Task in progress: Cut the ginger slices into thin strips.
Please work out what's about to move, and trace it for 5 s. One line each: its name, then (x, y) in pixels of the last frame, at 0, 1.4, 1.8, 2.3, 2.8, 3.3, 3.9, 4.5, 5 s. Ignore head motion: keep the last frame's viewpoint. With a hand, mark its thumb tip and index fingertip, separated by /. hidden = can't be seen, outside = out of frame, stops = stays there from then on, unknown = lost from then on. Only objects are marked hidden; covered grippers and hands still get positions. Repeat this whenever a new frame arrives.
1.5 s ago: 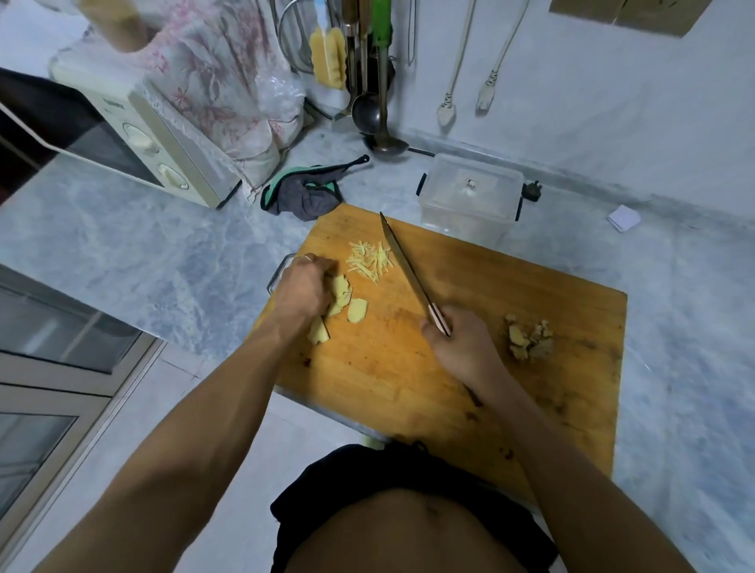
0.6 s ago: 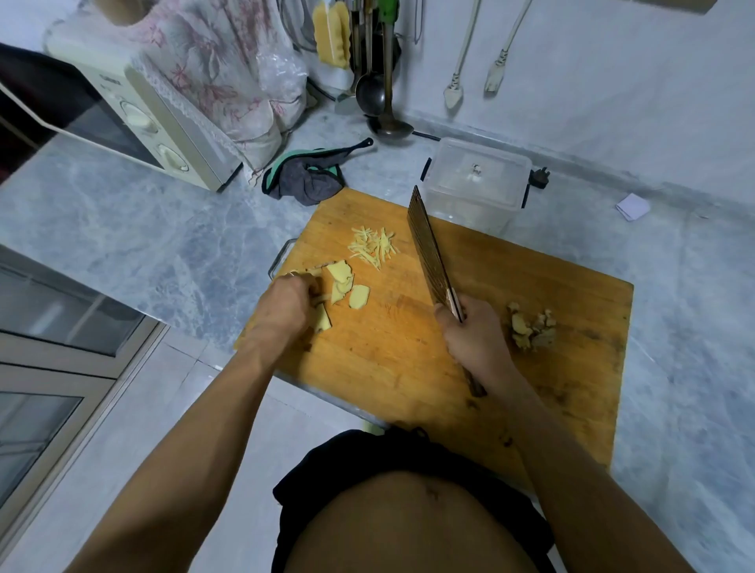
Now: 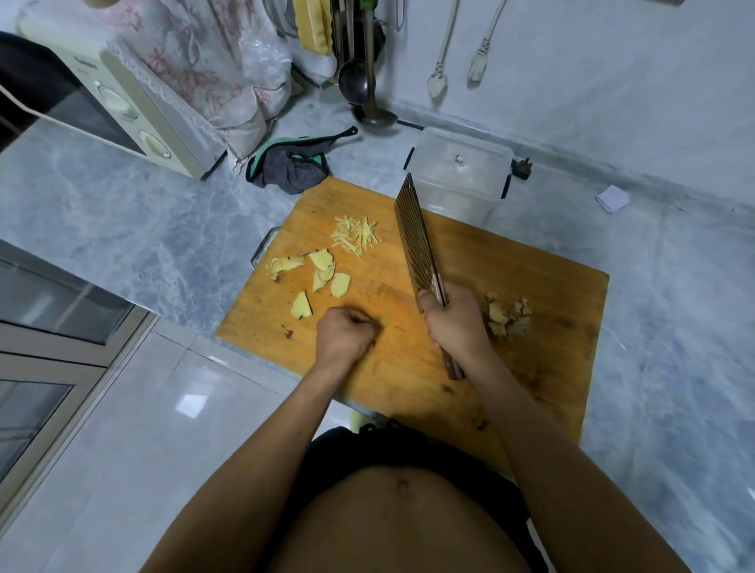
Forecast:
kitchen cleaver: (426, 262) (432, 268) (445, 273) (449, 298) (453, 327) (440, 341) (442, 345) (428, 350) (422, 357)
narrow ginger slice: hidden (380, 323) (382, 326) (382, 321) (392, 331) (392, 336) (400, 342) (400, 342) hidden
left hand: (376, 326)/(378, 330) (366, 321)/(369, 316) (372, 336)/(373, 328) (387, 328)/(383, 326) (395, 333)/(391, 336) (383, 343)/(382, 337) (391, 358)/(394, 346) (397, 363)/(402, 347) (396, 364)/(404, 350)
right hand: (424, 290)/(424, 309) (430, 299)/(433, 317) (446, 306)/(449, 324) (451, 326)/(455, 340) (467, 358)/(480, 376) (455, 362)/(486, 386) (460, 367)/(492, 391) (455, 370)/(484, 399) (448, 379)/(468, 404)

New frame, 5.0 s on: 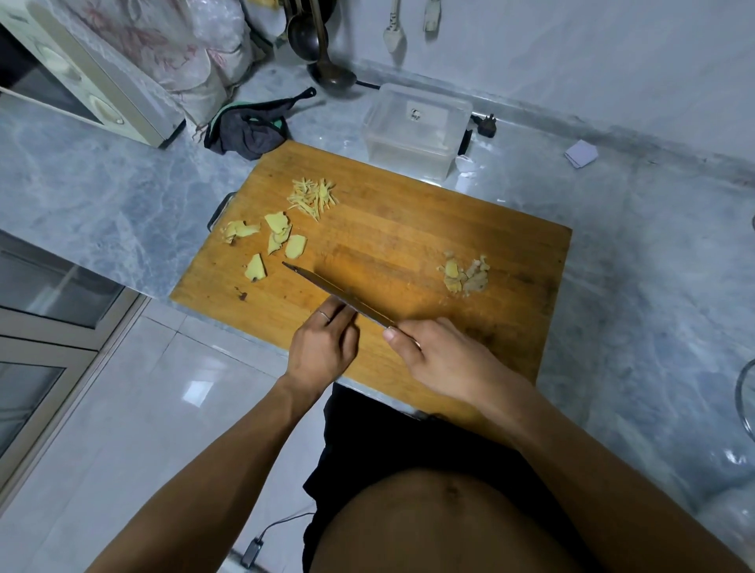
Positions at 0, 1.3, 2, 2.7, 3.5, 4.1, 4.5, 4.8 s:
kitchen cleaver: (360, 306) (361, 299) (356, 300) (350, 304) (342, 304) (358, 299) (354, 299) (362, 302)
right hand: (385, 326)/(408, 353) (394, 320)/(424, 347) (383, 318)/(406, 350) (384, 324)/(401, 350) (368, 322)/(392, 346) (386, 314)/(419, 341) (381, 316)/(411, 346) (395, 318)/(422, 346)

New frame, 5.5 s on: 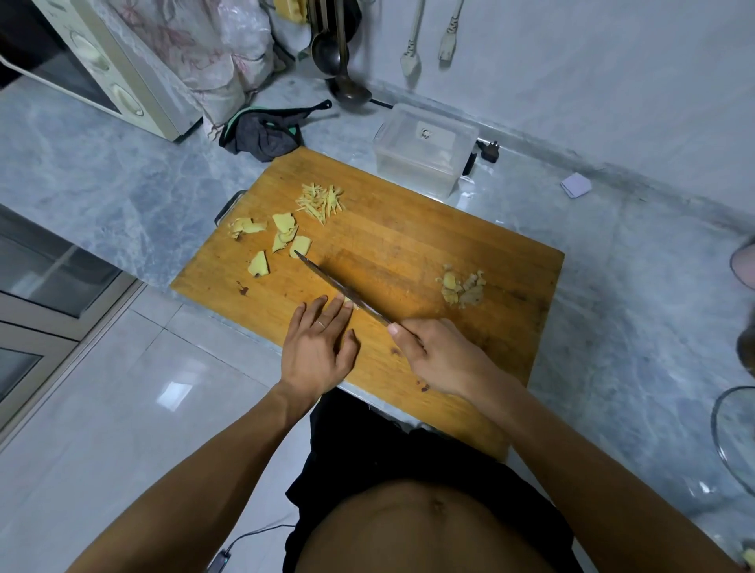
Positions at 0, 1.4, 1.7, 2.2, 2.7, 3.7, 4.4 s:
kitchen cleaver: (361, 302) (355, 312) (353, 313) stops
left hand: (347, 331)/(345, 309) (341, 334)/(351, 324) (344, 333)/(354, 325) (343, 334)/(351, 335) (344, 336)/(351, 334) (348, 336)/(351, 321) (346, 335)/(351, 319)
right hand: (388, 323)/(412, 355) (378, 338)/(390, 352) (380, 339)/(396, 358) (377, 340)/(388, 352) (376, 340)/(388, 352) (373, 338)/(390, 359) (375, 338)/(385, 351)

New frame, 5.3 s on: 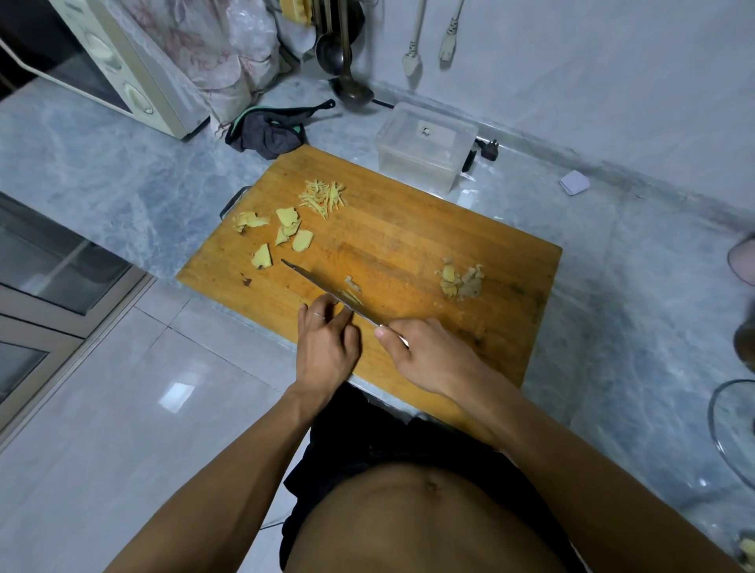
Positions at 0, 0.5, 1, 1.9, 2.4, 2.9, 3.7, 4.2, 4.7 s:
kitchen cleaver: (350, 304) (355, 305) (389, 296) (410, 300) (406, 269) (421, 240) (412, 203) (414, 247) (427, 260)
narrow ginger slice: (350, 298) (363, 287) (378, 276) (357, 271) (346, 269) (352, 275) (333, 182) hidden hidden
left hand: (344, 323)/(353, 314) (326, 317)/(337, 304) (284, 260)/(285, 252) (319, 255)/(322, 254) (351, 296)/(355, 297) (344, 280)/(339, 285) (329, 185)/(333, 189) (350, 288)/(358, 282) (329, 280)/(338, 283)
right hand: (377, 325)/(395, 349) (385, 327)/(407, 355) (413, 328)/(414, 315) (423, 328)/(429, 299) (416, 299)/(416, 293) (430, 265)/(425, 268) (419, 220)/(412, 233) (422, 264)/(416, 275) (437, 277)/(434, 296)

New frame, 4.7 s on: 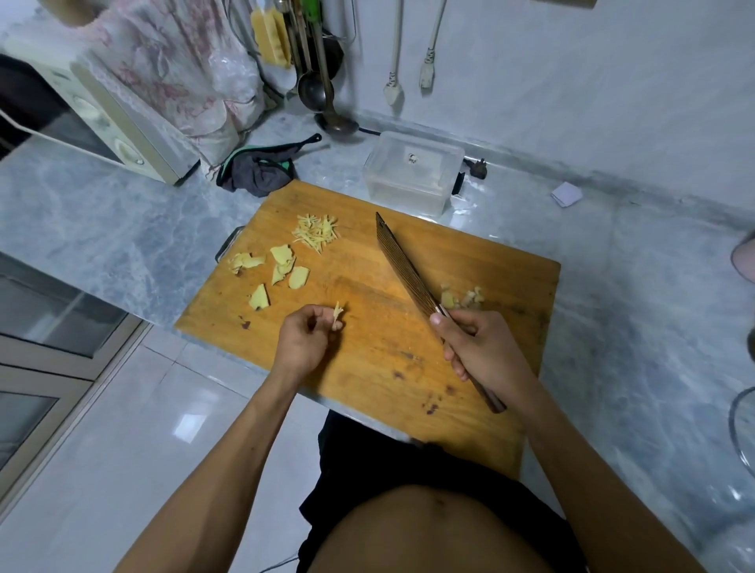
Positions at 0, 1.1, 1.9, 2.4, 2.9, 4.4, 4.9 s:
kitchen cleaver: (422, 295) (473, 289) (412, 295) (354, 290) (331, 269) (336, 274) (361, 281)
rectangular ginger slice: hidden hidden hidden hidden hidden (239, 285) (319, 307)
left hand: (326, 317)/(336, 319) (357, 324)/(365, 318) (339, 326)/(345, 325) (269, 313)/(277, 307) (235, 262)/(243, 253) (235, 289)/(241, 289) (321, 312)/(320, 312)
right hand: (434, 312)/(432, 332) (479, 304)/(472, 323) (424, 316)/(421, 335) (369, 306)/(368, 320) (344, 284)/(353, 308) (347, 290)/(345, 306) (369, 295)/(365, 315)

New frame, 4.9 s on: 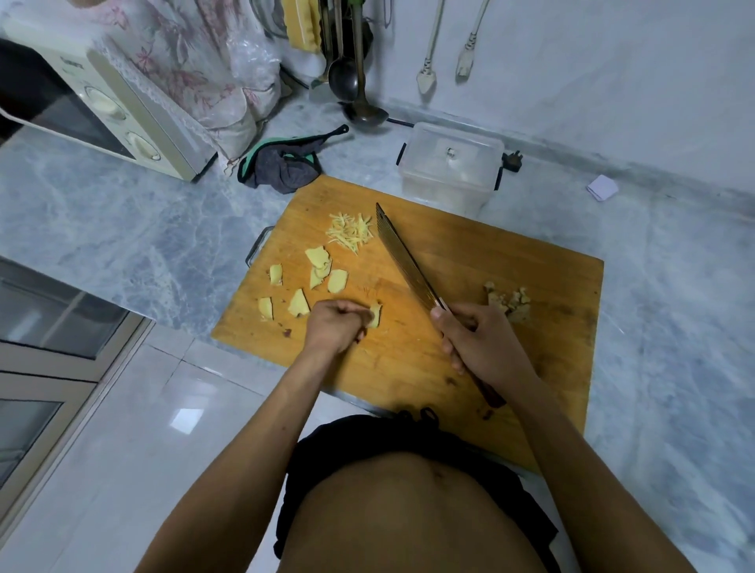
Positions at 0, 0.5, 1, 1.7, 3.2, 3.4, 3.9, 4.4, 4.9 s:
kitchen cleaver: (426, 291) (422, 292) (424, 293) (442, 314) (432, 341) (429, 334) (434, 338) (421, 342) (408, 345)
rectangular ginger slice: (374, 315) (378, 323) (378, 323) (378, 323) (402, 335) (405, 338) (411, 338) hidden hidden
small ginger slice: (276, 274) (276, 274) (286, 266) (383, 323) (399, 334) (407, 338) (422, 342) hidden hidden
left hand: (367, 318)/(368, 318) (291, 285)/(295, 284) (280, 273)/(280, 268) (369, 318)/(375, 323) (394, 328)/(389, 343) (385, 334)/(388, 339) (395, 353)/(400, 337) (393, 360)/(404, 339) (392, 361)/(400, 347)
right hand: (435, 305)/(431, 326) (435, 310)/(425, 314) (435, 308)/(428, 322) (454, 331)/(452, 353) (458, 359)/(458, 382) (455, 346)/(452, 373) (458, 348)/(492, 378) (447, 357)/(457, 386) (438, 366)/(429, 375)

